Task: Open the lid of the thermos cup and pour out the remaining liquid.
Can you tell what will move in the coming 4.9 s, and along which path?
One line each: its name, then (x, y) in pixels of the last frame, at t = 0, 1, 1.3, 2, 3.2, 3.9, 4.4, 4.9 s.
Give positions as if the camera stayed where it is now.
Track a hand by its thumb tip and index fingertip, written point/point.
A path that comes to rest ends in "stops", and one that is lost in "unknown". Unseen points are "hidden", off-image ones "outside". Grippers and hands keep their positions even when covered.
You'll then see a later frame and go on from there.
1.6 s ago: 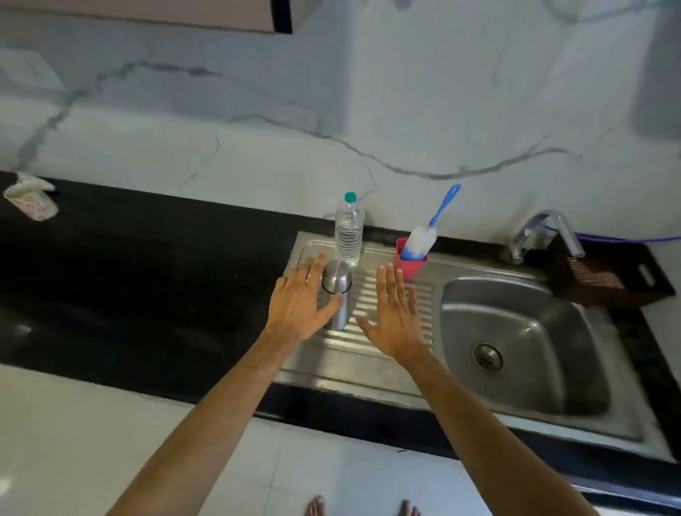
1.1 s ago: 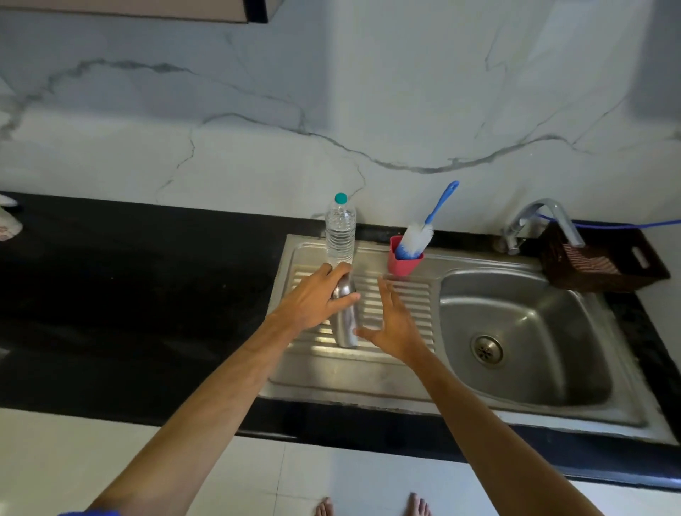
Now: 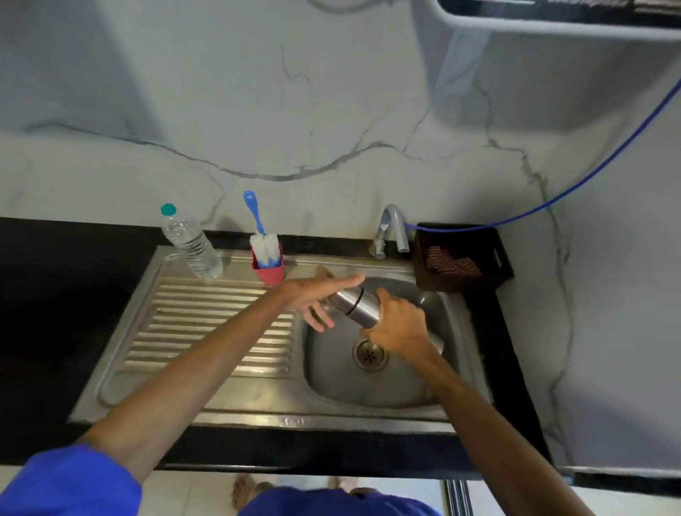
steel thermos body: (399, 328) (425, 333) (423, 332) (370, 343) (309, 341) (303, 341) (278, 350) (156, 358)
steel thermos cup lid: (344, 298) (383, 297) (348, 305) (244, 338) stops
black thermos stopper: hidden hidden (387, 304) (347, 307) (373, 315) (361, 306) (332, 317) (276, 303)
left hand: (366, 284)/(354, 292) (391, 318)/(394, 288) (358, 302)/(338, 298) (259, 356)/(235, 331) (330, 363)/(332, 315) (322, 358)/(316, 310) (296, 368)/(286, 326) (179, 372)/(159, 334)
right hand: (363, 334)/(377, 301) (395, 341)/(409, 306) (399, 346)/(412, 315) (348, 352)/(360, 320) (361, 294)/(370, 308) (361, 319)/(357, 299) (323, 312)/(330, 303) (265, 322)/(269, 297)

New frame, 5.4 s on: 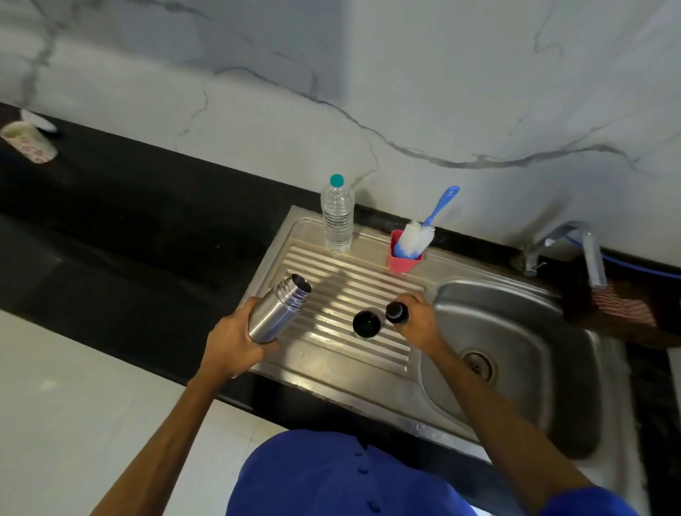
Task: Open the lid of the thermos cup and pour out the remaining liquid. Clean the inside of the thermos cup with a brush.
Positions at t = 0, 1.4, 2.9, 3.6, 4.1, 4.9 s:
steel thermos body: (263, 325) (493, 304) (303, 287) (284, 260) (293, 246) (296, 255)
blue and white bottle brush: (419, 234) (419, 234) (420, 233) (441, 217) (450, 191) (424, 229)
left hand: (280, 346)/(265, 302) (485, 314)/(509, 304) (322, 311)/(311, 261) (303, 285)/(289, 243) (313, 273)/(299, 229) (317, 281)/(302, 238)
right hand: (397, 331)/(398, 311) (600, 402)/(588, 392) (432, 196)/(429, 175) (476, 183)/(481, 176) (505, 146)/(503, 139) (447, 197)/(448, 192)

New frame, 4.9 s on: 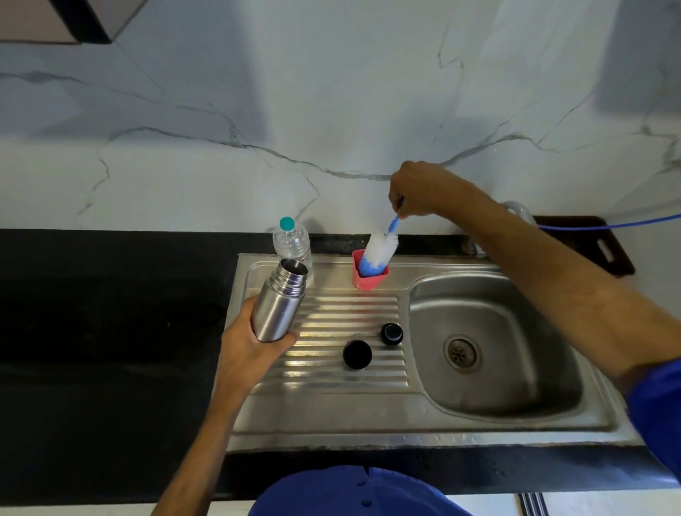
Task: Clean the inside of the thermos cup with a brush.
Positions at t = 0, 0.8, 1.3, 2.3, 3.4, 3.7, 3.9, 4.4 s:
steel thermos body: (270, 317) (277, 326) (299, 332) (454, 323) (494, 313) (490, 316) (491, 316) (499, 310)
blue and white bottle brush: (383, 245) (402, 220) (423, 221) outside outside outside outside (592, 320)
left hand: (301, 337)/(272, 297) (306, 344)/(276, 307) (328, 353)/(299, 317) (465, 352)/(452, 309) (515, 340)/(502, 291) (515, 342)/(496, 294) (513, 343)/(497, 294) (517, 336)/(514, 291)
right hand: (401, 215)/(401, 210) (437, 179)/(433, 175) (474, 181)/(469, 173) outside outside outside outside (649, 358)/(639, 341)

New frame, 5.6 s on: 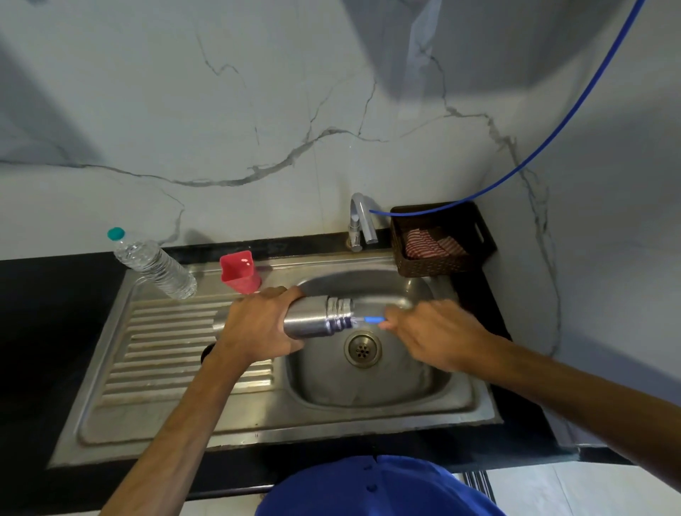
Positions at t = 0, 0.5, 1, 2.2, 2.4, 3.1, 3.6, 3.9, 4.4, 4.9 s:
steel thermos body: (285, 318) (302, 331) (294, 324) (290, 295) (296, 303) (289, 307) (277, 312) (288, 311) (282, 299) (285, 336)
blue and white bottle brush: (367, 320) (376, 327) (375, 338) (377, 300) (380, 310) (370, 329) (361, 317) (371, 329) (360, 306) (380, 334)
left hand: (304, 343)/(305, 297) (319, 353)/(327, 310) (307, 350)/(310, 302) (299, 316)/(297, 271) (302, 319)/(301, 275) (302, 327)/(297, 286) (291, 338)/(296, 295) (297, 335)/(305, 292) (303, 325)/(295, 277) (301, 364)/(302, 324)
right hand: (383, 331)/(398, 329) (389, 330)/(394, 321) (401, 332)/(429, 360) (406, 302)/(421, 330) (416, 314)/(434, 314) (422, 348)/(432, 360) (443, 340)/(428, 323) (393, 324)/(419, 351) (392, 300)/(408, 322) (428, 327)/(437, 356)

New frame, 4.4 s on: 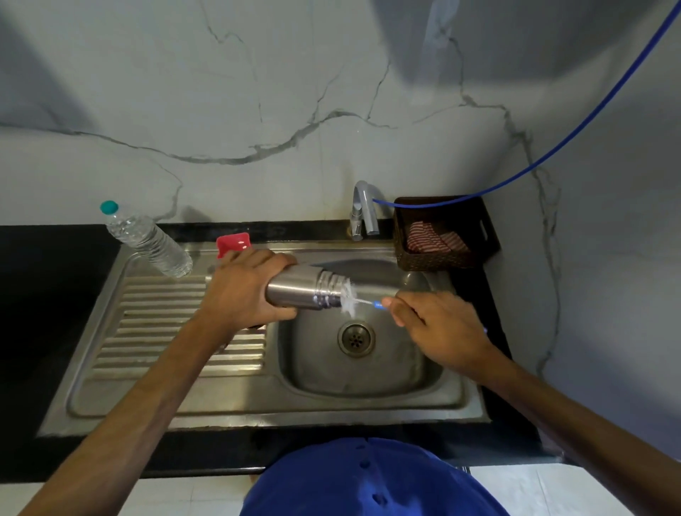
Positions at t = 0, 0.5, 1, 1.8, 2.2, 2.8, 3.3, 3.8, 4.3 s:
steel thermos body: (277, 286) (278, 325) (253, 318) (296, 319) (278, 306) (320, 297) (288, 304) (297, 292) (296, 316)
blue and white bottle brush: (356, 300) (375, 330) (353, 317) (373, 336) (363, 297) (407, 321) (377, 300) (372, 315) (364, 310)
left hand: (296, 314)/(292, 264) (292, 355)/(296, 314) (266, 351)/(275, 313) (289, 344)/(296, 298) (276, 338)/(288, 294) (299, 320)/(282, 258) (275, 338)/(287, 290) (309, 318)/(317, 273) (310, 342)/(321, 291)
right hand: (389, 296)/(405, 319) (424, 327)/(431, 356) (404, 313)/(408, 332) (381, 337)/(388, 353) (402, 312)/(380, 301) (414, 322)/(415, 337) (412, 308)/(400, 299) (378, 311)/(372, 318) (387, 319)/(372, 303)

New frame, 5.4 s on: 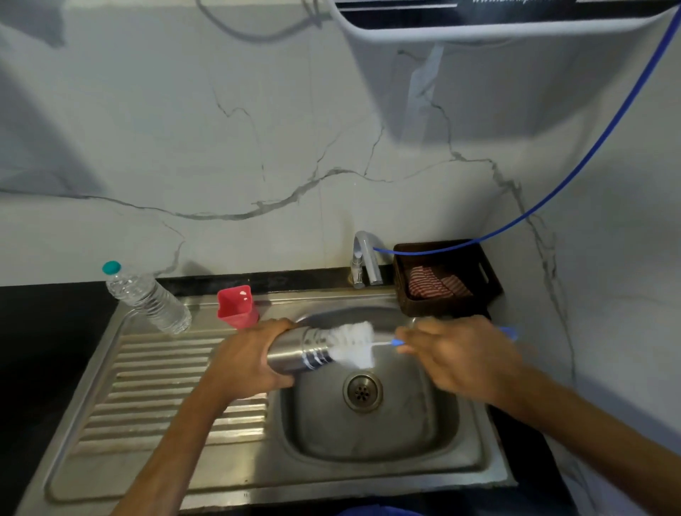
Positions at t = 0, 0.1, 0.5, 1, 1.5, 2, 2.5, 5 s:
steel thermos body: (277, 354) (260, 358) (212, 350) (107, 371) (74, 386) (74, 394) (70, 365) (282, 322)
blue and white bottle brush: (359, 345) (359, 343) (331, 336) (268, 267) (220, 279) (217, 271) (219, 284) (434, 294)
left hand: (293, 386)/(299, 335) (278, 385)/(281, 336) (232, 377)/(236, 326) (135, 391)/(127, 346) (98, 403)/(95, 361) (99, 412)/(96, 366) (98, 384)/(87, 334) (307, 347)/(305, 299)
right hand: (411, 353)/(402, 340) (430, 340)/(422, 332) (408, 328)/(395, 313) (316, 257)/(320, 254) (241, 261)/(248, 261) (242, 247)/(247, 247) (236, 269)/(242, 267) (487, 123)/(466, 123)

